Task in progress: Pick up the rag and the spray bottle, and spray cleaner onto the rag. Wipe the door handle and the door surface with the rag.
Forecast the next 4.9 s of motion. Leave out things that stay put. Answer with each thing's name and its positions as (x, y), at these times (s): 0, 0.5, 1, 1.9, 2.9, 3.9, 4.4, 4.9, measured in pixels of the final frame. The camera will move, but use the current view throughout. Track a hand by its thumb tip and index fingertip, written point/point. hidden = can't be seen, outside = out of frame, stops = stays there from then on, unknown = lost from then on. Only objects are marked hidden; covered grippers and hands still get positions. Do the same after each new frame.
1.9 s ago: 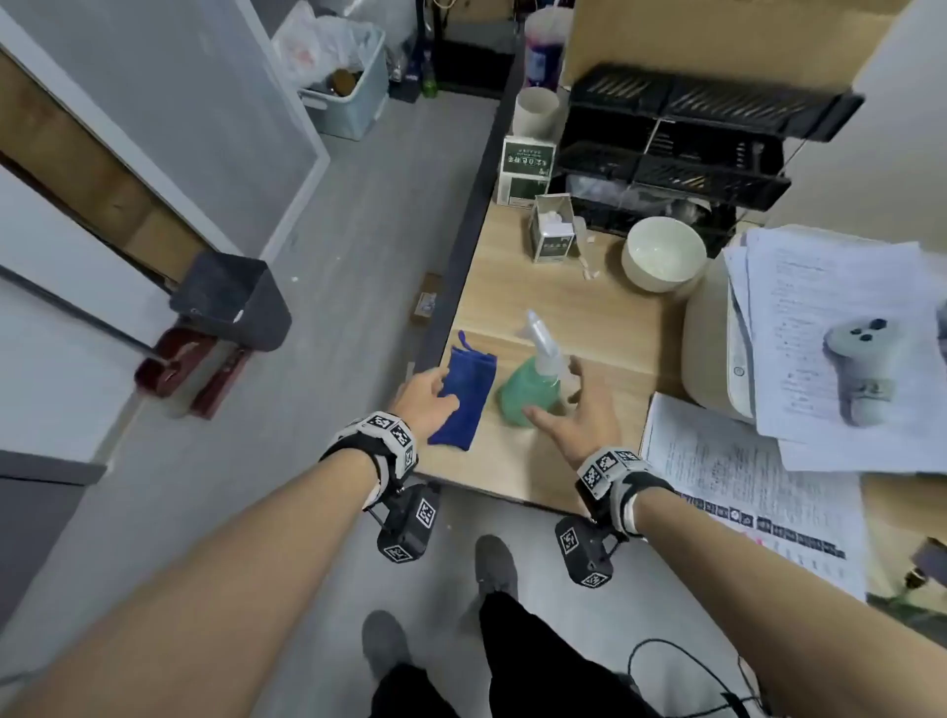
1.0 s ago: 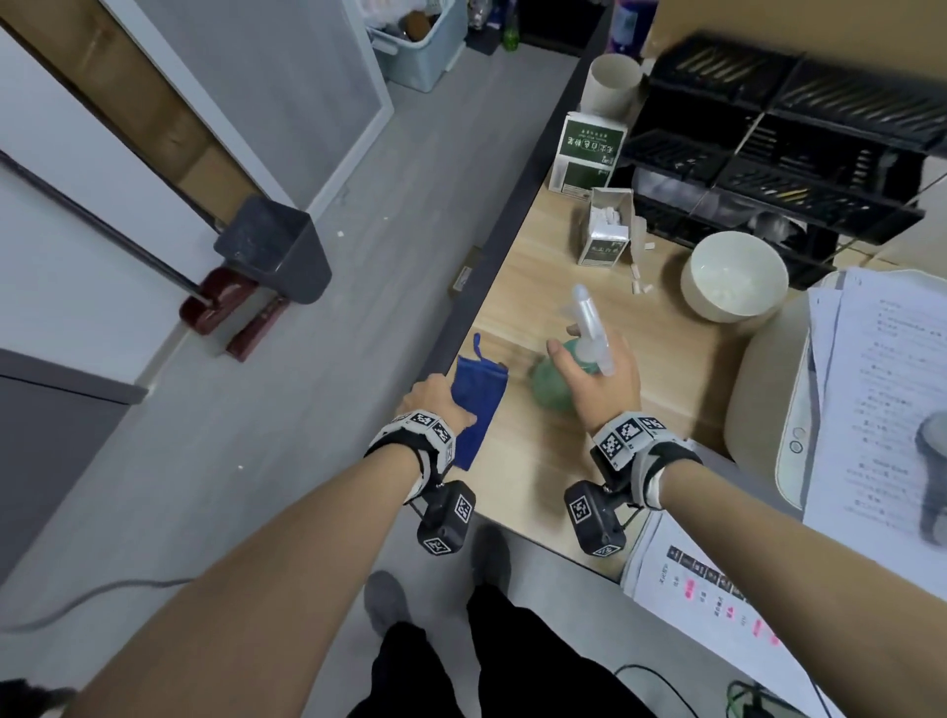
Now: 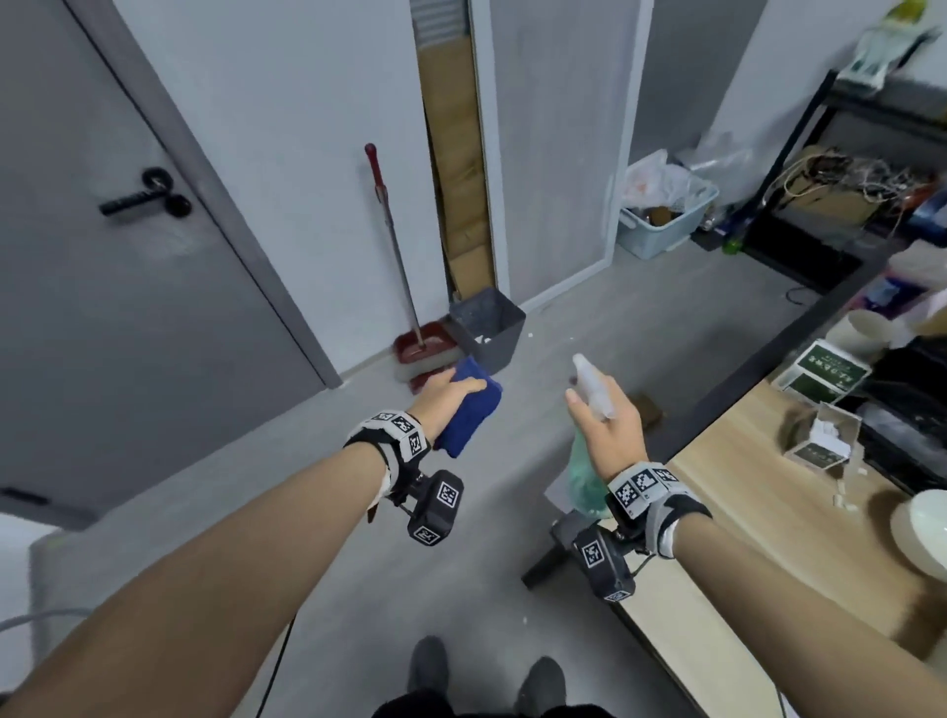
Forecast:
blue rag: (469, 407) (360, 356) (302, 343) (262, 334) (277, 324) (596, 436) (606, 436) (433, 419)
green spray bottle: (589, 452) (413, 421) (334, 430) (277, 406) (351, 418) (721, 494) (765, 499) (765, 499)
left hand: (483, 382)/(483, 383) (346, 329)/(357, 332) (279, 318)/(301, 321) (230, 309)/(266, 317) (239, 296)/(275, 304) (591, 399)/(596, 410) (599, 399)/(601, 410) (426, 377)/(438, 383)
right hand: (568, 395)/(575, 361) (381, 357)/(380, 349) (300, 371)/(315, 376) (268, 332)/(291, 350) (330, 360)/(347, 377) (706, 457)/(712, 458) (754, 444)/(762, 430) (460, 384)/(479, 399)

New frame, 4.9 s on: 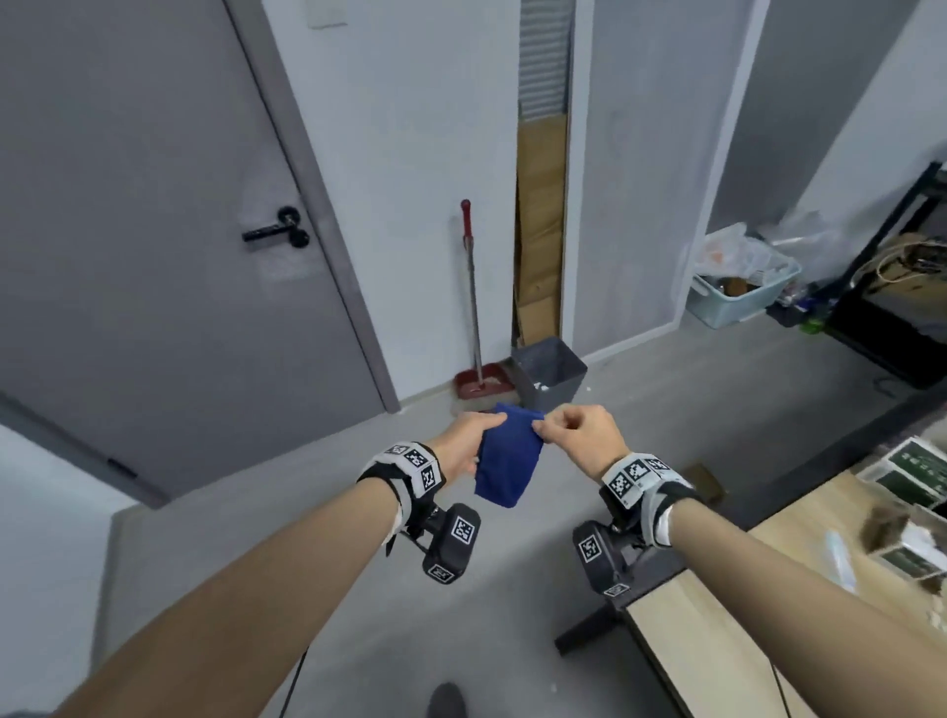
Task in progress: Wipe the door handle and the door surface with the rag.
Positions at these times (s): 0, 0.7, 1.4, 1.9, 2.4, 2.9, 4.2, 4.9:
blue rag: (507, 454) (287, 382) (271, 269) (300, 227) (289, 229) (259, 221) (280, 213) (293, 207)
left hand: (506, 414)/(514, 422) (249, 361)/(261, 350) (225, 273)/(229, 277) (219, 241)/(228, 241) (241, 248)/(244, 236) (240, 250)/(243, 244) (241, 237)/(243, 235) (246, 237)/(244, 235)
right hand: (536, 425)/(552, 442) (277, 348)/(269, 356) (271, 257)/(276, 264) (302, 213)/(307, 220) (291, 229)/(284, 219) (265, 247)/(241, 228) (318, 228)/(285, 221) (291, 198)/(295, 197)

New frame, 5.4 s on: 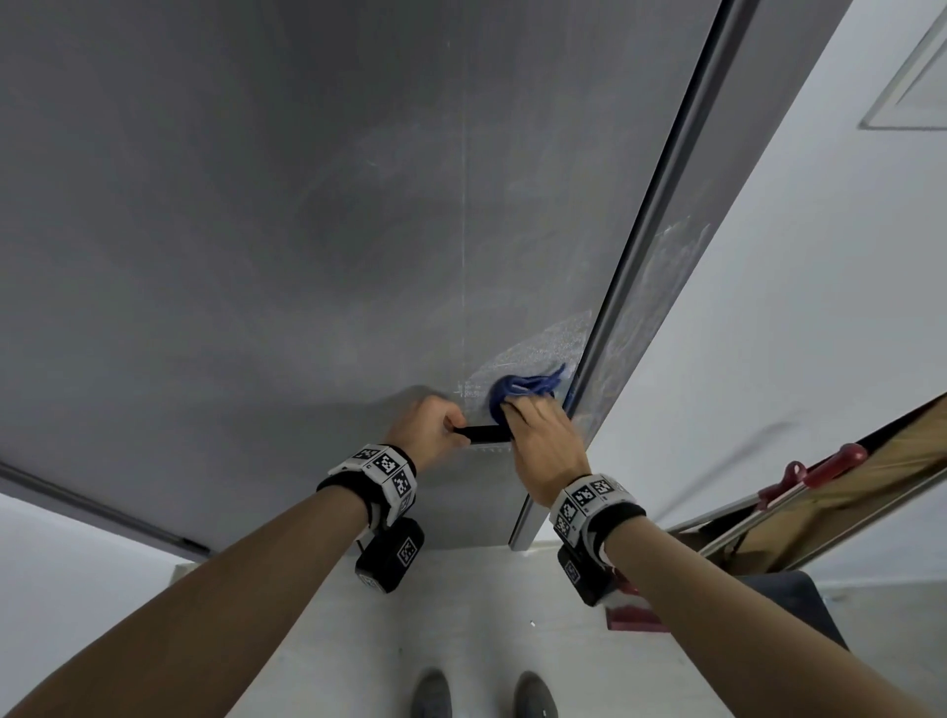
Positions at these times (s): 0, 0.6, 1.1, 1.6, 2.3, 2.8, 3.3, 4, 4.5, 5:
blue rag: (521, 392) (552, 395) (564, 409) (523, 398) (550, 393) (558, 387) (577, 340) (515, 387) (484, 377) (526, 384)
left hand: (465, 443)/(464, 435) (467, 440)/(463, 433) (464, 440)/(467, 438) (462, 439)/(465, 433) (403, 375)/(440, 309) (392, 377)/(433, 303) (398, 365)/(438, 290) (408, 359)/(449, 278) stops
right hand: (515, 435)/(501, 408) (542, 413)/(549, 388) (553, 414)/(555, 406) (508, 436)/(514, 401) (509, 411)/(540, 378) (516, 409)/(553, 375) (530, 368)/(573, 326) (488, 420)/(510, 377) (461, 420)/(479, 373) (501, 416)/(524, 373)

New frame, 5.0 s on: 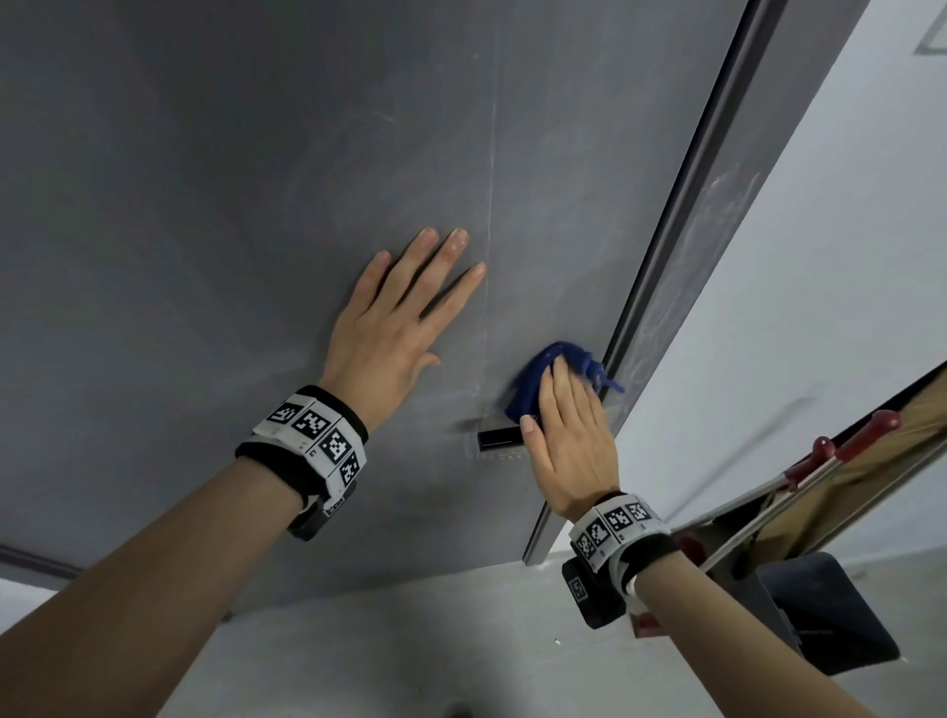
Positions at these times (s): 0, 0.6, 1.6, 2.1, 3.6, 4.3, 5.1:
blue rag: (555, 376) (487, 406) (616, 439) (584, 428) (549, 425) (508, 402) (536, 427)
left hand: (424, 359)/(469, 261) (425, 358)/(461, 266) (515, 447)/(508, 435) (518, 427)/(503, 448) (434, 439)/(436, 385) (415, 430)/(420, 377) (428, 424)/(416, 376)
right hand: (533, 414)/(550, 365) (461, 457)/(476, 407) (631, 430)/(642, 432) (581, 427)/(584, 415) (502, 448)/(519, 414) (464, 452)/(480, 406) (512, 475)/(527, 436)

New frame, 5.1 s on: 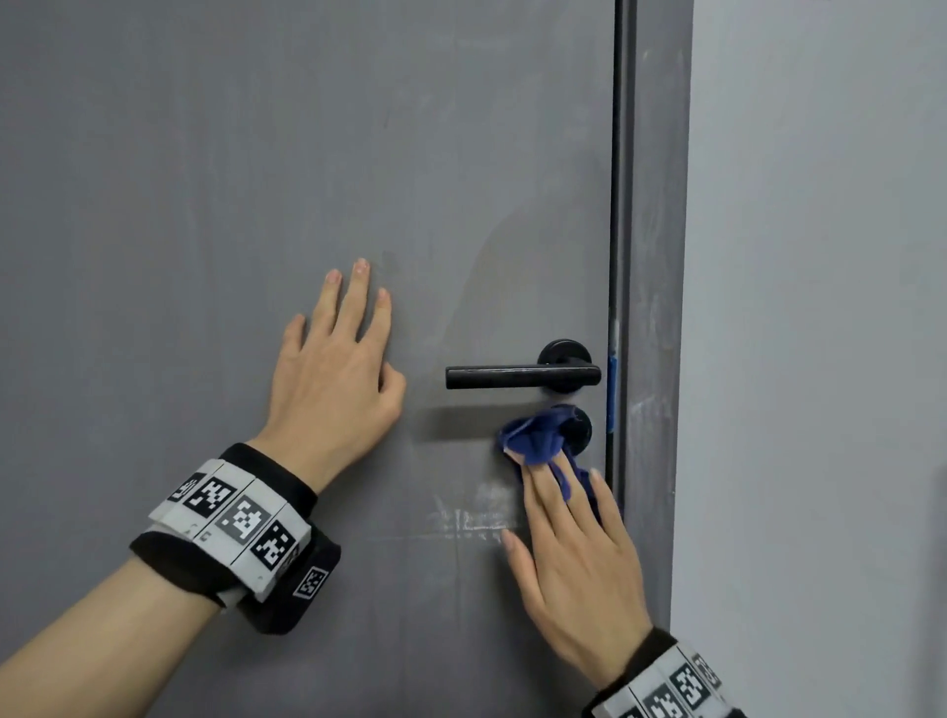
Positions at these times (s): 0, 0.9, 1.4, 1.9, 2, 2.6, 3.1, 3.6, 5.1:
blue rag: (543, 440) (585, 478) (476, 494) (568, 537) (511, 540) (583, 481) (404, 618) (596, 614) (627, 558)
left hand: (381, 367)/(376, 300) (394, 397)/(391, 317) (376, 456)/(369, 367) (364, 481)/(359, 401) (342, 492)/(337, 416) (316, 542)/(315, 461) (315, 620)/(318, 531) (370, 611)/(379, 524) (486, 589)/(510, 504)
right hand: (512, 536)/(532, 466) (522, 555)/(554, 483) (452, 585)/(464, 501) (508, 608)/(541, 536) (452, 621)/(486, 549) (535, 549)/(565, 485) outside/(388, 640) (589, 675)/(579, 624) (617, 558)/(650, 550)

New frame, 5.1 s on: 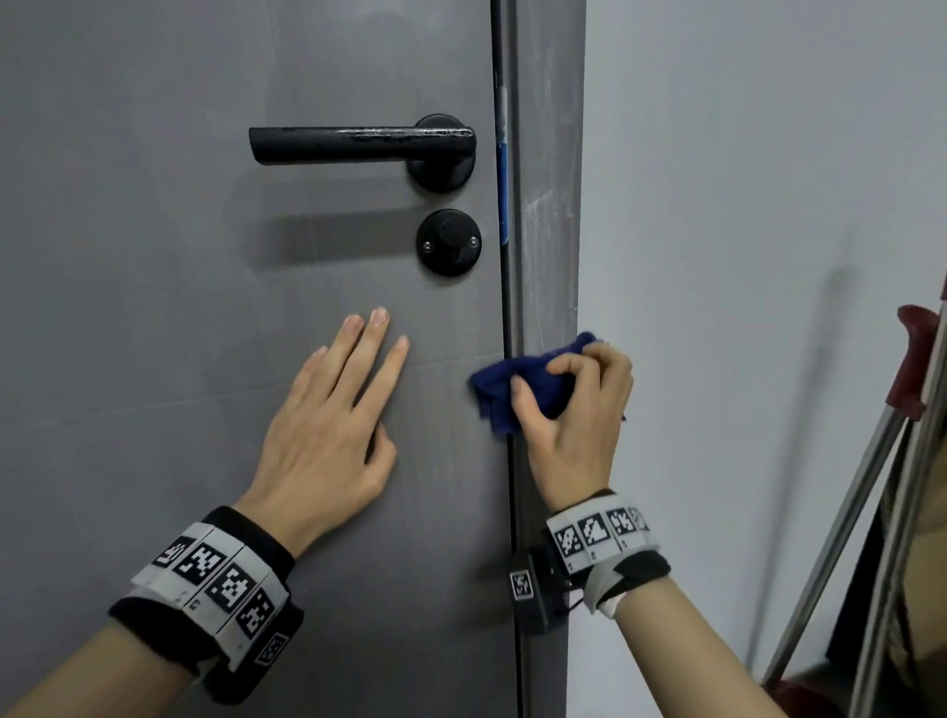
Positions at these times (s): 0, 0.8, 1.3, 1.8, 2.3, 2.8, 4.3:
blue rag: (528, 383) (526, 354) (527, 332) (529, 232) (522, 273) outside outside
left hand: (374, 433)/(393, 339) (311, 223)/(248, 116) (343, 124)/(363, 143) (347, 137)/(365, 149) (343, 114)/(351, 173) (347, 99)/(321, 154) outside
right hand: (518, 386)/(551, 372) (511, 352)/(577, 298) (513, 340)/(555, 328) (521, 245)/(548, 231) (519, 280)/(546, 268) outside outside

